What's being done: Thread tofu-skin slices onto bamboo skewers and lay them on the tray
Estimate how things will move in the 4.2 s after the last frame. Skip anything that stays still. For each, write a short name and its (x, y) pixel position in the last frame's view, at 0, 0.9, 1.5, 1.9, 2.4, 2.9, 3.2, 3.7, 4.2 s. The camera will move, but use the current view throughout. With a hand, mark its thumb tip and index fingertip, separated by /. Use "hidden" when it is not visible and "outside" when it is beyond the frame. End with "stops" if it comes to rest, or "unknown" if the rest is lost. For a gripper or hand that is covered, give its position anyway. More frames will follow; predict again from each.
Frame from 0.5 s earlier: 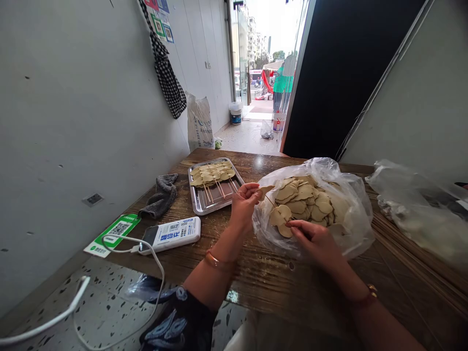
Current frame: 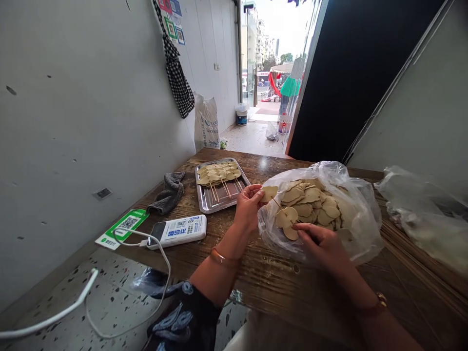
oval tofu-skin slice: (269, 193) (273, 193) (272, 194) (274, 193) (283, 197) (284, 197) (283, 197) (283, 198) (278, 195)
left hand: (266, 190)/(260, 188) (272, 194)/(267, 188) (269, 194)/(263, 187) (273, 196)/(267, 187) (282, 201)/(276, 191) (287, 203)/(285, 204) (286, 205)/(284, 204) (286, 202)/(290, 200) (284, 197)/(286, 198)

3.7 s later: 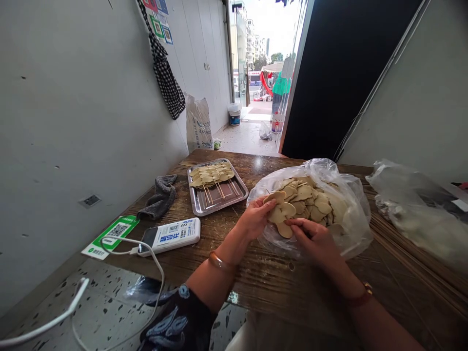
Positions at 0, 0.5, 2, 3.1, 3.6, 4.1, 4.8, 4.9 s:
bamboo skewer with tofu-skin slices: (282, 211) (277, 208) (301, 196) (302, 197) (288, 211) (284, 219) stops
round tofu-skin slice: hidden hidden (288, 217) (282, 214) (264, 196) (259, 193) stops
left hand: (279, 202)/(282, 199) (276, 196)/(279, 198) (283, 227)/(287, 231) (280, 211)/(280, 213) (268, 199)/(263, 192) (260, 195)/(258, 191) stops
right hand: (292, 227)/(285, 225) (291, 226)/(285, 227) (309, 211)/(305, 219) (310, 212)/(306, 219) (301, 225)/(300, 233) (298, 233)/(300, 242) stops

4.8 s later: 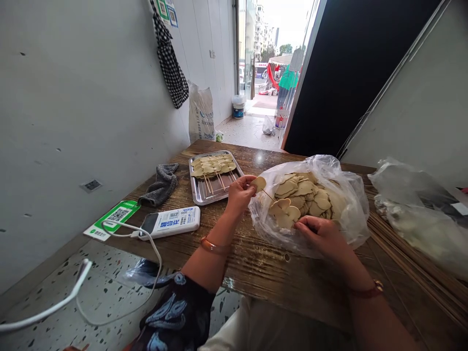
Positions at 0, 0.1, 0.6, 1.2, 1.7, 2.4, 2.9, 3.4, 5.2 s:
bamboo skewer with tofu-skin slices: (284, 212) (284, 211) (282, 212) (282, 210) (281, 211) (280, 209) (281, 206) (273, 200) (313, 184)
round tofu-skin slice: (258, 183) (259, 184) (260, 186) (260, 184) (262, 186) (266, 185) (271, 189) (265, 182) hidden
left hand: (259, 186)/(258, 181) (259, 186)/(259, 182) (260, 188)/(265, 187) (259, 185)/(257, 182) (261, 186)/(258, 183) (266, 190)/(263, 180) (268, 184)/(272, 185) (267, 183)/(270, 182) (285, 210)/(288, 213)
right hand: (297, 225)/(299, 234) (296, 225)/(299, 234) (294, 224)/(297, 234) (294, 224)/(295, 233) (292, 223)/(294, 233) (292, 222)/(292, 231) (292, 219)/(290, 228) (290, 220)/(284, 222) (320, 205)/(310, 204)

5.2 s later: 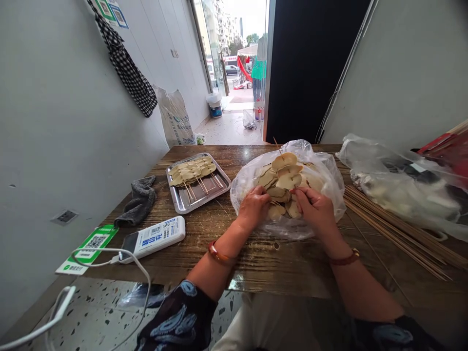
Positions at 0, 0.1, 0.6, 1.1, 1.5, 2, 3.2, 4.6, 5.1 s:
bamboo skewer with tofu-skin slices: (287, 173) (288, 172) (289, 171) (287, 173) (288, 172) (270, 192) (272, 201) stops
large tofu-skin slice: hidden hidden hidden (270, 205) (257, 193) (244, 187) (235, 183) stops
left hand: (268, 203)/(272, 205) (266, 201)/(270, 201) (268, 210)/(272, 211) (269, 213)/(275, 212) (255, 188)/(252, 190) (247, 188)/(243, 180) (236, 182)/(235, 180) stops
right hand: (296, 191)/(289, 193) (297, 191)/(290, 192) (297, 190)/(290, 192) (296, 191)/(289, 192) (297, 191)/(290, 192) (286, 206)/(283, 213) (291, 213)/(288, 218) (287, 213)/(286, 220) (287, 214)/(286, 221)

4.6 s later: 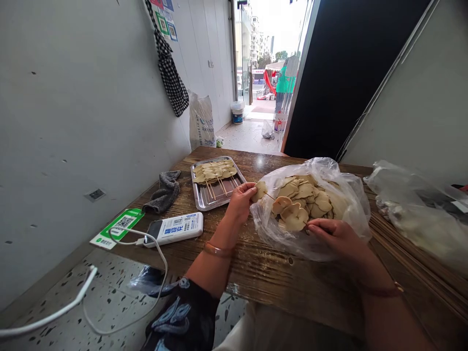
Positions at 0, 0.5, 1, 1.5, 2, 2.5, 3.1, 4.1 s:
bamboo skewer with tofu-skin slices: (290, 213) (290, 213) (290, 212) (287, 211) (283, 206) (276, 202) (278, 200) (277, 195)
large tofu-skin slice: (260, 190) (260, 190) (263, 190) (264, 191) (267, 189) (265, 185) (268, 183) (267, 178)
left hand: (260, 189)/(257, 187) (259, 189)/(255, 187) (263, 190)/(261, 189) (265, 193)/(261, 183) (259, 182)/(262, 183) (266, 189)/(268, 185) (263, 184)/(271, 187) (278, 193)/(282, 194)
right hand: (308, 227)/(305, 234) (308, 228)/(304, 235) (307, 226)/(303, 232) (304, 227)/(299, 231) (303, 222)/(299, 232) (294, 226)/(289, 229) (297, 220)/(291, 222) (291, 222)/(287, 225)

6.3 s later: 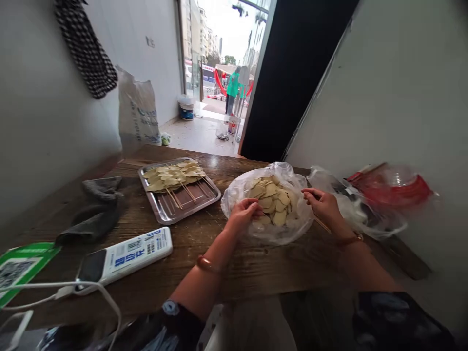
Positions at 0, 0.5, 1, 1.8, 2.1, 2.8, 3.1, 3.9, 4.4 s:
bare bamboo skewer: hidden hidden hidden (284, 193) (275, 186) (281, 185) (284, 184) (270, 194) (261, 205)
left hand: (261, 204)/(259, 203) (261, 204)/(259, 204) (261, 207)/(259, 207) (252, 207)/(255, 202) (252, 209)/(256, 204) (254, 201)/(255, 193) (250, 198)/(252, 193) (255, 197)/(252, 193) (255, 197)/(248, 198)
right hand: (306, 194)/(301, 193) (321, 231)/(323, 236) (331, 244)/(333, 246) (286, 207)/(282, 206) (278, 202)/(274, 200) (284, 202)/(279, 199) (287, 199)/(281, 197) (280, 206)/(269, 198) (270, 213)/(260, 205)

